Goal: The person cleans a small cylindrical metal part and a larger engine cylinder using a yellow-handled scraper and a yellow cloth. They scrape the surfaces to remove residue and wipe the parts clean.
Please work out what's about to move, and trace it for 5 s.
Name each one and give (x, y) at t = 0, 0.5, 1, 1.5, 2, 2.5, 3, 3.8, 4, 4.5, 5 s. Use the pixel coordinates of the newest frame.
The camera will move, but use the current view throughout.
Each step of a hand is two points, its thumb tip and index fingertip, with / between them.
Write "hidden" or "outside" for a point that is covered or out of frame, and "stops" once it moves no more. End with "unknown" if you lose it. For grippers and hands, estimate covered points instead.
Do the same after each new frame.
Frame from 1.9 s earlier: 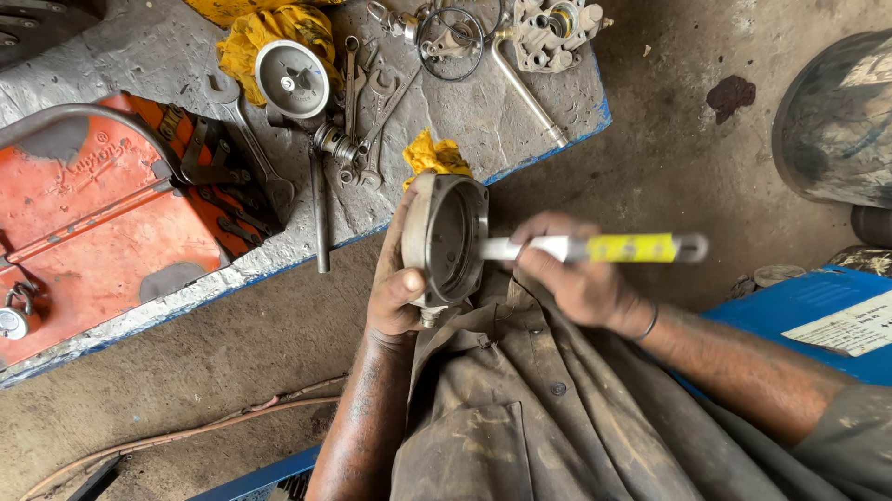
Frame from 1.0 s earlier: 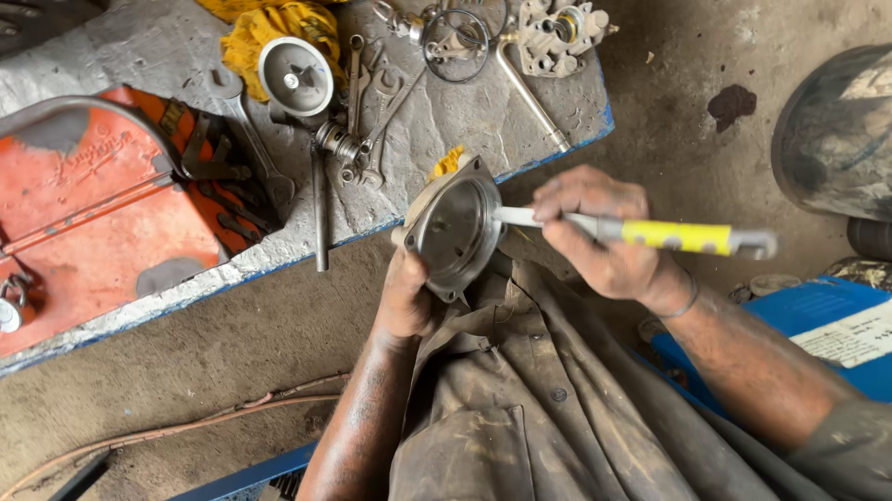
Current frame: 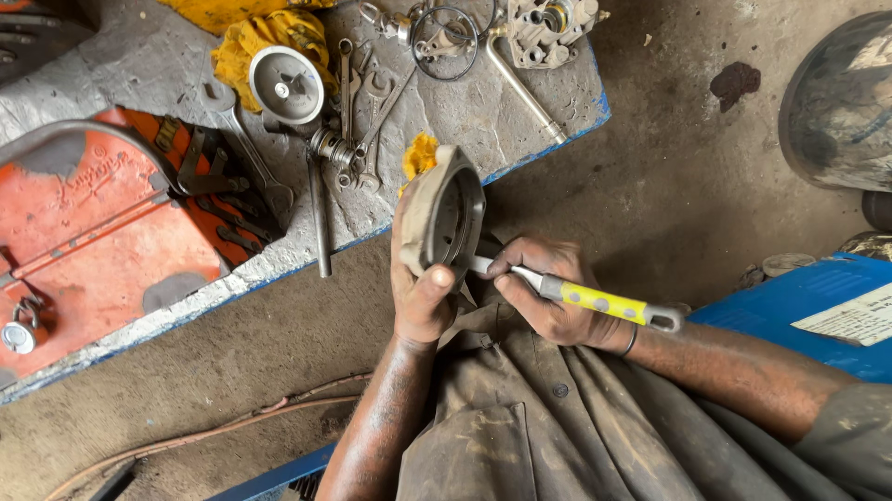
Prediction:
round metal housing with square flange: (443, 217) (452, 219) (455, 226) (458, 222) (456, 235) (456, 234) (451, 223) (433, 244) (441, 252) (427, 233) (466, 252)
yellow-handled scraper knife: (569, 292) (579, 280) (579, 240) (572, 257) (571, 252) (563, 254) (558, 251) (611, 194) (565, 228) (637, 203) (586, 201)
yellow cloth: (420, 156) (425, 156) (437, 169) (439, 174) (433, 193) (439, 189) (434, 177) (451, 172) (484, 186) (468, 195) (478, 201)
left hand: (444, 278)/(412, 188) (452, 281)/(416, 188) (451, 263)/(439, 185) (454, 248)/(437, 192) (450, 240)/(447, 200) (453, 235)/(452, 199) (447, 238)/(440, 188) (375, 264)/(421, 212) (368, 270)/(434, 218) (370, 237)/(422, 207) (390, 238)/(467, 232)
right hand: (505, 270)/(504, 265) (512, 271)/(507, 268) (516, 223)/(513, 217) (511, 244)/(508, 241) (510, 229)/(503, 222) (506, 228)/(500, 224) (498, 239)/(494, 233) (554, 180)/(543, 172) (508, 220)/(496, 210) (585, 190)/(570, 183) (531, 209)/(520, 200)

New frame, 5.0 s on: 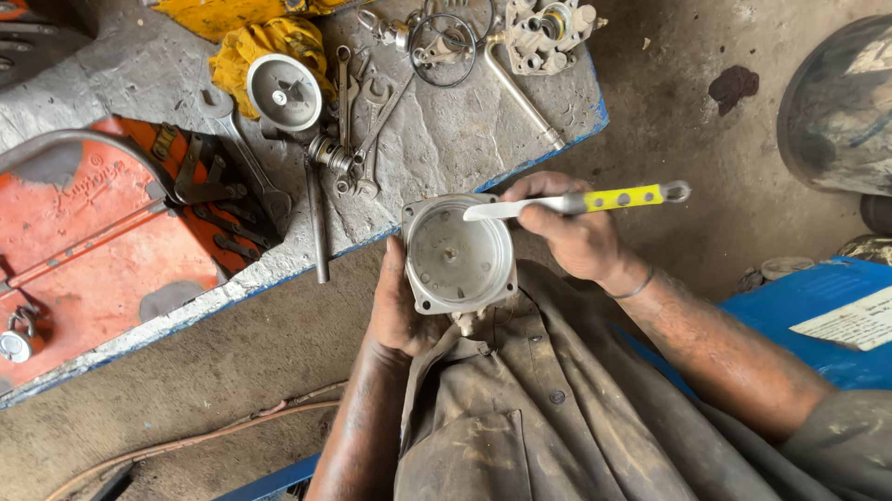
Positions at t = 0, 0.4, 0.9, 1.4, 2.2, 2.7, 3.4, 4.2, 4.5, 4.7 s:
round metal housing with square flange: (459, 255) (447, 260) (459, 270) (455, 276) (453, 269) (453, 271) (452, 274) (434, 266) (421, 261) (420, 273)
yellow-handled scraper knife: (577, 203) (562, 211) (536, 212) (545, 213) (551, 220) (550, 236) (557, 218) (537, 221) (584, 202) (593, 193)
yellow cloth: (470, 204) (477, 208) (510, 267) (501, 273) (444, 250) (411, 236) (414, 231) (467, 212) (467, 219) (455, 217)
left hand: (382, 242)/(460, 235) (372, 246)/(450, 231) (406, 225)/(477, 237) (411, 228)/(473, 240) (410, 230)/(463, 232) (418, 240)/(462, 237) (419, 253)/(459, 230) (367, 259)/(423, 235) (356, 255)/(417, 230) (344, 257)/(407, 229)
right hand: (522, 211)/(511, 202) (510, 226)/(499, 219) (478, 230)/(471, 220) (489, 234)/(480, 229) (487, 239)/(485, 235) (493, 249)/(489, 244) (496, 236)/(490, 227) (485, 229)/(478, 228) (544, 203)/(532, 205) (543, 199)/(530, 195)

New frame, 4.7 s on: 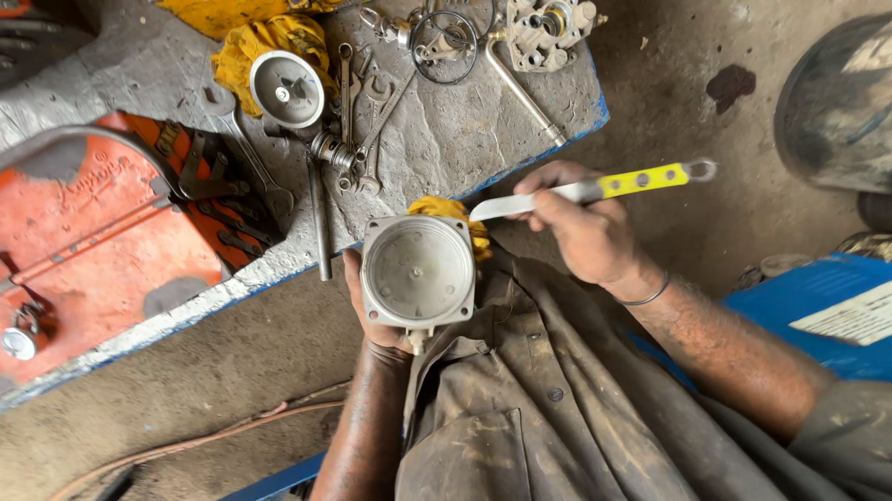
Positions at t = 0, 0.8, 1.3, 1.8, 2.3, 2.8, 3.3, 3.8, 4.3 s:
round metal housing with square flange: (418, 271) (440, 289) (442, 296) (448, 303) (452, 305) (437, 314) (426, 287) (437, 273) (427, 266)
yellow-handled scraper knife: (591, 189) (525, 237) (541, 231) (528, 255) (523, 244) (502, 307) (539, 325) (554, 262) (541, 261)
yellow cloth: (453, 216) (514, 293) (518, 300) (524, 313) (527, 318) (522, 335) (470, 222) (456, 196) (459, 187)
left hand: (342, 257)/(405, 228) (375, 249)/(442, 232) (389, 249)/(455, 238) (390, 246)/(447, 236) (404, 247)/(451, 247) (398, 245)/(447, 243) (361, 251)/(407, 236) (378, 269)/(418, 238) (358, 259)/(404, 218)
right hand: (541, 196)/(527, 191) (458, 250)/(456, 242) (460, 252)/(460, 243) (458, 272)/(450, 260) (440, 278)/(438, 271) (447, 335)/(430, 334) (486, 346)/(472, 346) (494, 293)/(488, 286) (487, 287)/(481, 277)

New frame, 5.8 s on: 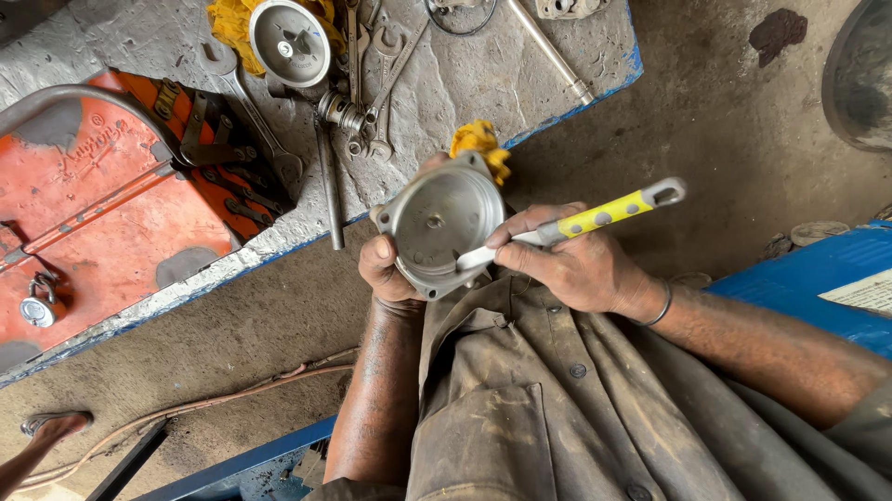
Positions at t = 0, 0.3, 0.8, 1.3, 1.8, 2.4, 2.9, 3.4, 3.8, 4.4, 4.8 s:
round metal housing with square flange: (440, 225) (443, 220) (434, 216) (440, 209) (407, 229) (425, 245) (404, 275) (434, 315) (389, 321) (355, 326) (421, 330)
yellow-handled scraper knife: (566, 227) (568, 221) (561, 220) (546, 223) (547, 93) (522, 103) stops
yellow cloth: (479, 145) (444, 131) (441, 128) (440, 127) (401, 161) (450, 164) (514, 140) (374, 278) (387, 230) (484, 276) (392, 272)
left hand: (389, 245)/(437, 163) (389, 237)/(439, 159) (383, 243)/(424, 153) (386, 233)/(425, 154) (354, 242)/(396, 193) (353, 252)/(401, 201) (335, 287)/(380, 233) (363, 285)/(416, 237) (424, 330)/(352, 274) (270, 364)/(324, 273) (355, 329)/(386, 248)
right hand: (503, 252)/(496, 246) (505, 249)/(498, 243) (498, 250)/(492, 242) (488, 243)/(477, 234) (517, 115)/(522, 117) (470, 171)/(449, 173) (552, 161)/(515, 139) (386, 274)/(382, 261) (385, 253)/(399, 241) (491, 256)/(478, 247) (424, 287)/(379, 268)

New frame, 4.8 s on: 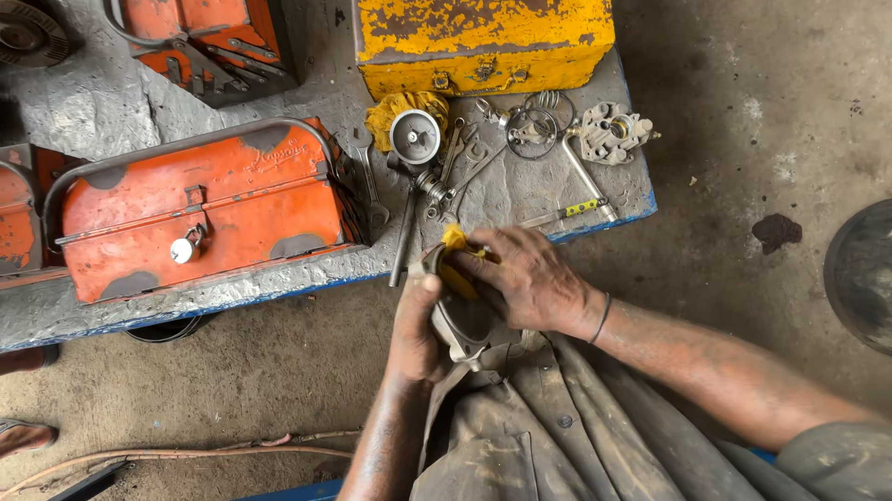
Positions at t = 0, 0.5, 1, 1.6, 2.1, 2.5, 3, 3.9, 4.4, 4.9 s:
round metal housing with square flange: (467, 309) (429, 292) (414, 293) (406, 318) (441, 318) (418, 333) (400, 326) (436, 326) (478, 332) (478, 342)
yellow cloth: (459, 262) (472, 283) (546, 285) (513, 248) (471, 252) (464, 254) (498, 254) (549, 223) (495, 286) (448, 278)
left hand: (429, 277)/(457, 250) (445, 292)/(416, 240) (391, 317)/(388, 239) (337, 318)/(388, 276) (376, 302)/(431, 274) (339, 316)/(399, 283) (327, 321)/(386, 285) (361, 304)/(439, 264) (419, 307)/(479, 297) (426, 301)/(490, 315)
right hand: (475, 285)/(454, 251) (482, 329)/(463, 297) (633, 289)/(579, 248) (537, 211)/(506, 226) (495, 274)/(475, 264) (514, 264)/(503, 237) (561, 239)/(539, 239) (562, 259)/(559, 238) (486, 296)/(493, 278) (457, 298)/(464, 289)

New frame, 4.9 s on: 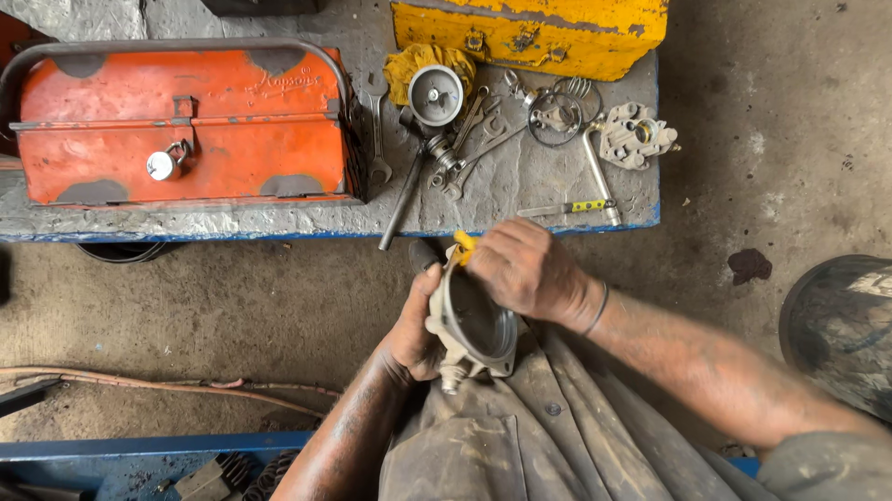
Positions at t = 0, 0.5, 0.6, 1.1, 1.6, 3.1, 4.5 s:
round metal housing with square flange: (474, 320) (475, 321) (476, 317) (505, 297) (481, 301) (496, 259) (409, 278)
yellow cloth: (464, 248) (491, 276) (506, 307) (521, 321) (543, 180) (526, 234) (567, 264)
left hand: (429, 268)/(490, 296) (449, 282)/(490, 285) (467, 285)/(483, 271) (525, 352)/(508, 230) (467, 277)/(479, 241) (524, 314)/(479, 223) (317, 261)/(399, 223)
right hand: (468, 271)/(480, 262) (478, 276)/(495, 267) (484, 277)/(501, 271) (495, 286)/(473, 286) (485, 259)/(499, 250) (495, 317)/(502, 312) (622, 285)/(603, 260)

